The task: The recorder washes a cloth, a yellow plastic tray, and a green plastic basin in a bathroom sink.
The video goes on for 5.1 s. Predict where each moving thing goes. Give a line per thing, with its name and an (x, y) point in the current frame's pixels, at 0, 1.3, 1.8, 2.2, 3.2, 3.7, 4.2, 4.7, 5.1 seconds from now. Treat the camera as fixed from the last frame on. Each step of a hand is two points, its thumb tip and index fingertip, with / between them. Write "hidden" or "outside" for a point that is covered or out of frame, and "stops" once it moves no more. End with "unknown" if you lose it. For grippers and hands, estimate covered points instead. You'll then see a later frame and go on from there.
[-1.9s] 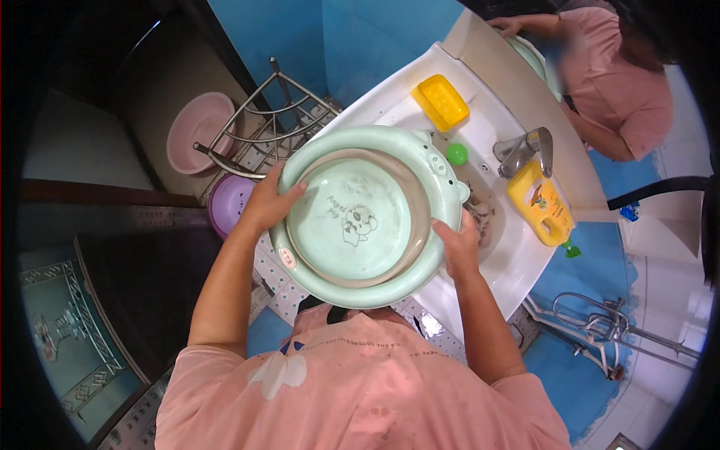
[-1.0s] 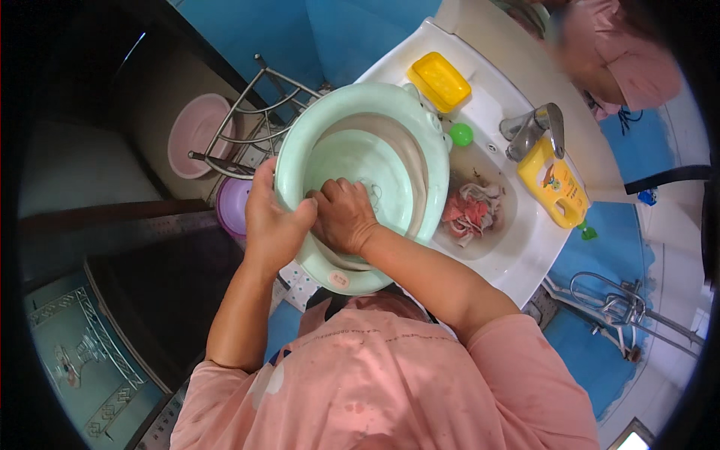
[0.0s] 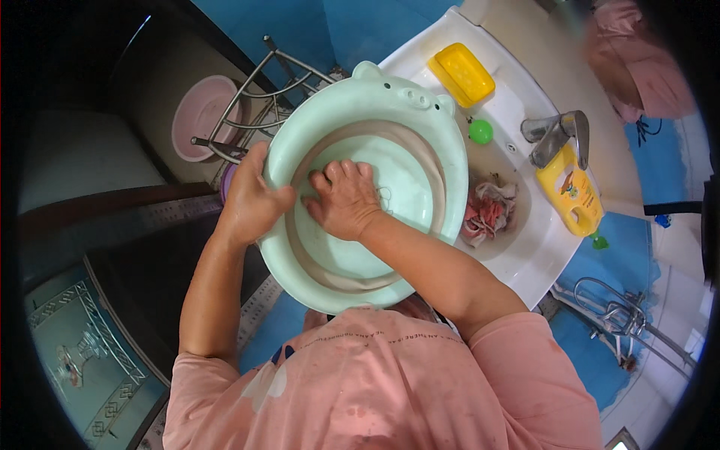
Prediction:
green collapsible pig basin: (364, 193) (346, 179) (344, 187) (350, 187) (375, 188) (334, 155) (363, 153) (374, 138) (414, 151)
pink and grey cloth: (488, 211) (488, 211) (488, 211) (488, 211) (488, 211) (488, 211) (488, 211) (488, 211) (486, 197)
left hand: (290, 189)/(288, 154) (408, 211)/(412, 166) (372, 179)/(373, 137) (350, 170)/(357, 131) (271, 347)/(275, 302) (297, 317)/(285, 282) (306, 280)/(299, 235) (339, 245)/(322, 216) (385, 247)/(371, 224)
right hand: (310, 202)/(317, 184) (426, 199)/(435, 184) (422, 220)/(432, 202) (431, 217)/(443, 194) (533, 239)/(562, 189) (339, 349)/(352, 270) (405, 282)/(407, 252) (471, 210)/(484, 193) (482, 202)/(485, 187)

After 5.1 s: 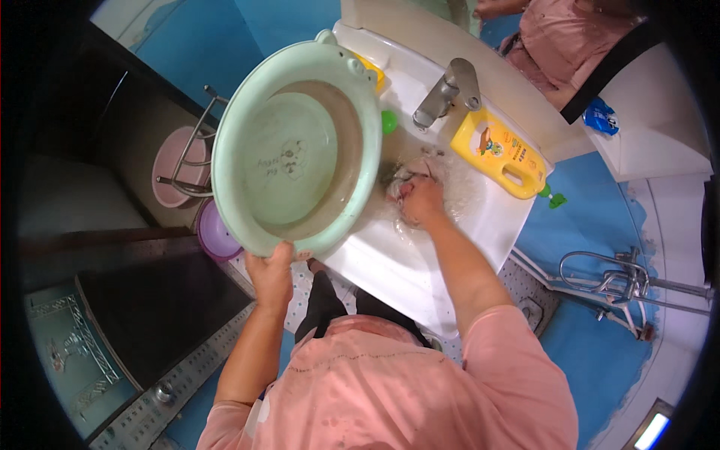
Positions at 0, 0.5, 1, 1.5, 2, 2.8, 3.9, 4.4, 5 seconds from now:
green collapsible pig basin: (296, 151) (308, 140) (330, 149) (300, 144) (308, 152) (324, 164) (251, 155) (285, 166) (298, 181)
pink and grey cloth: (407, 186) (313, 203) (397, 175) (396, 192) (284, 185) (318, 185) (400, 192) (391, 194) (309, 191)
left hand: (285, 240)/(273, 222) (296, 229)/(289, 210) (278, 193)/(268, 169) (261, 166)/(243, 154) (235, 155)/(242, 148) (277, 180)/(266, 175) (198, 132)/(193, 115) (238, 145)/(235, 135) (243, 118)/(246, 117)
right hand: (410, 194)/(409, 178) (295, 192)/(283, 194) (387, 198)/(391, 169) (405, 203)/(401, 198) (279, 205)/(267, 197) (309, 220)/(310, 218) (429, 214)/(431, 204) (394, 187)/(388, 166) (316, 237)/(308, 228)

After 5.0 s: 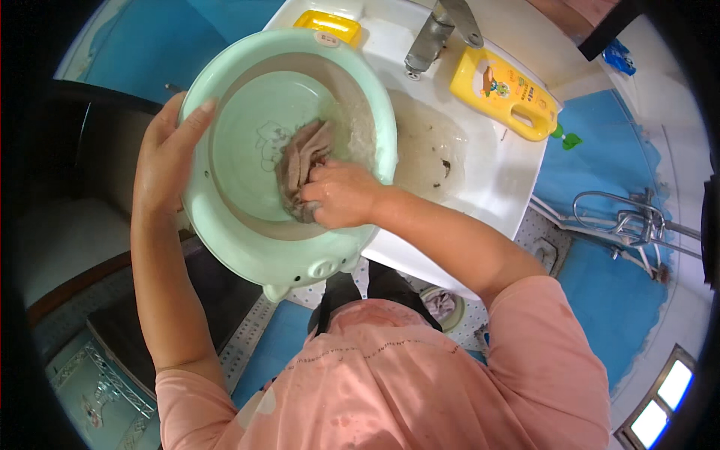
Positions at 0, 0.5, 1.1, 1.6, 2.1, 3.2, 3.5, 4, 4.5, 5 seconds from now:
green collapsible pig basin: (288, 155) (302, 141) (284, 117) (293, 175) (275, 182) (278, 128) (305, 151) (312, 121) (240, 138) (298, 117)
pink and grey cloth: (304, 163) (296, 180) (343, 133) hidden hidden (412, 67) (272, 27) (374, 185) (373, 124) (372, 14)
left hand: (206, 98)/(212, 96) (251, 184)/(203, 176) (228, 158)/(170, 107) (317, 307)/(329, 305) (148, 283)/(177, 239) (324, 256)/(274, 139) (342, 248)/(295, 126) (318, 214)/(298, 126) (266, 262)/(230, 152) (333, 264)/(294, 124)
right hand: (320, 213)/(310, 204) (282, 184)/(274, 163) (387, 168)/(382, 151) (417, 113)/(379, 115) (402, 141)/(377, 132) (438, 12)/outside (281, 60)/(275, 30) (380, 219)/(379, 215) (403, 176)/(394, 163) outside

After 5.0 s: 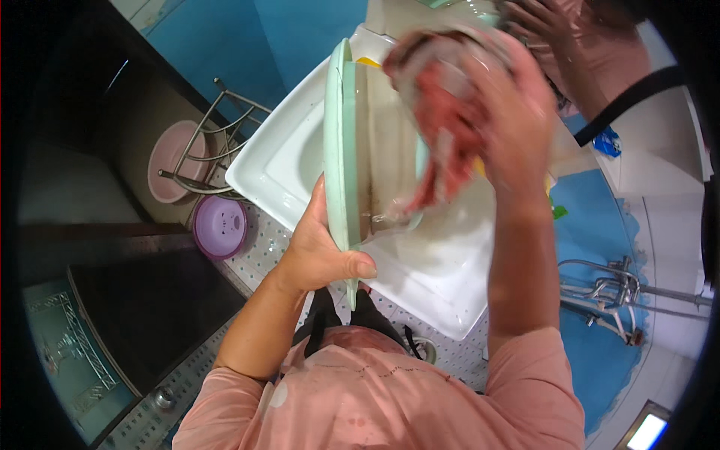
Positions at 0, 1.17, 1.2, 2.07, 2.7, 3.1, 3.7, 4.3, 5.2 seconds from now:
green collapsible pig basin: (369, 155) (363, 155) (361, 157) (298, 204) (293, 175) (355, 135) (290, 145) (244, 176) (284, 171)
pink and grey cloth: (444, 101) hidden hidden hidden (423, 186) (371, 169) (421, 156) (407, 187) (357, 152)
left hand: (380, 267)/(353, 158) (353, 245)/(346, 178) (350, 256)/(341, 180) (195, 317)/(236, 216) (233, 302)/(271, 174) (321, 259)/(370, 106) (211, 312)/(234, 186) (173, 290)/(191, 186) (189, 234)/(229, 155)
right hand: (472, 53)/(461, 42) (399, 239)/(398, 232) (404, 231)/(403, 223) (394, 167)/(389, 159) (432, 190)/(433, 162) (370, 235)/(354, 210) (413, 80)/(385, 78) (398, 209)/(404, 192) (341, 175)/(346, 143)

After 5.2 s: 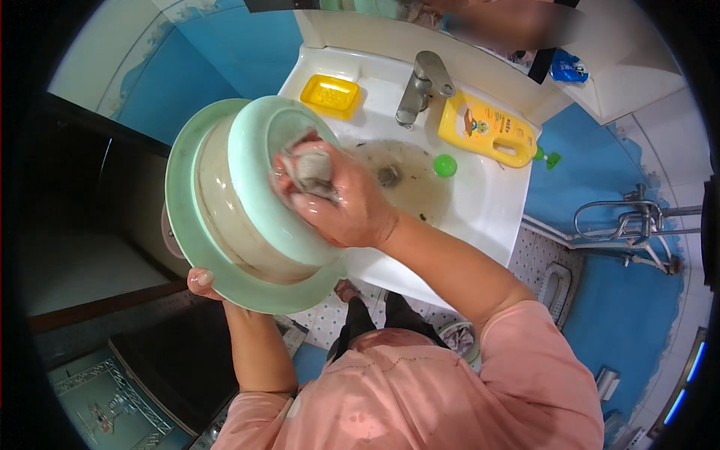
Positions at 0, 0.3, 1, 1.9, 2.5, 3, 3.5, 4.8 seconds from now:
green collapsible pig basin: (261, 205) (248, 192) (269, 239) (244, 226) (301, 211) (308, 216) (269, 166) (308, 213)
pink and grey cloth: (306, 171) (375, 199) hidden (390, 194) (318, 94) (317, 138) (368, 224) (417, 193)
left hand: (197, 278)/(212, 206) (174, 297)/(178, 217) (183, 329)/(187, 259) (229, 355)/(202, 274) (274, 306)/(277, 197) (264, 263)/(308, 151) (206, 200)/(223, 152) (233, 251)/(250, 213)
right hand: (299, 195)/(293, 166) (376, 194)/(380, 183) (358, 131)/(341, 145) (388, 208)/(385, 185) (316, 101)/(324, 100) (335, 211)/(323, 190) (366, 257)/(368, 255) (450, 86)/(444, 92)

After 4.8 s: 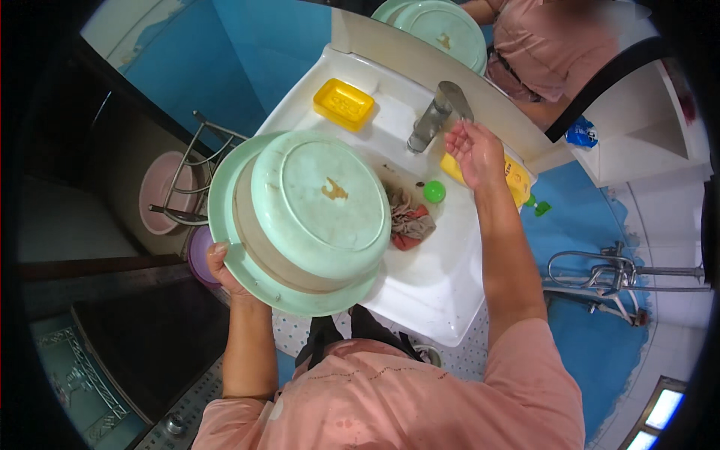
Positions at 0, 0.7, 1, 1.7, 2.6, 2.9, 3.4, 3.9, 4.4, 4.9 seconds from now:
green collapsible pig basin: (302, 220) (339, 207) (346, 218) (349, 226) (337, 232) (337, 208) (326, 194) (337, 212) (324, 183) (339, 208)
left hand: (218, 246)/(242, 209) (272, 245)/(291, 208) (283, 245)/(275, 230) (402, 177)/(383, 165) (324, 150)/(311, 142) (271, 167)/(268, 174) (265, 216)/(266, 209) (233, 164)/(276, 172) (270, 237)/(274, 217) (260, 165)/(287, 168)
right hand: (465, 122)/(457, 126) (413, 190)/(395, 201) (415, 191)/(409, 191) (407, 201)/(407, 200) (393, 197)/(391, 198) (391, 166)/(384, 169) (405, 204)/(381, 198) (410, 167)/(396, 173) (397, 185)/(381, 187) (405, 172)/(392, 171)

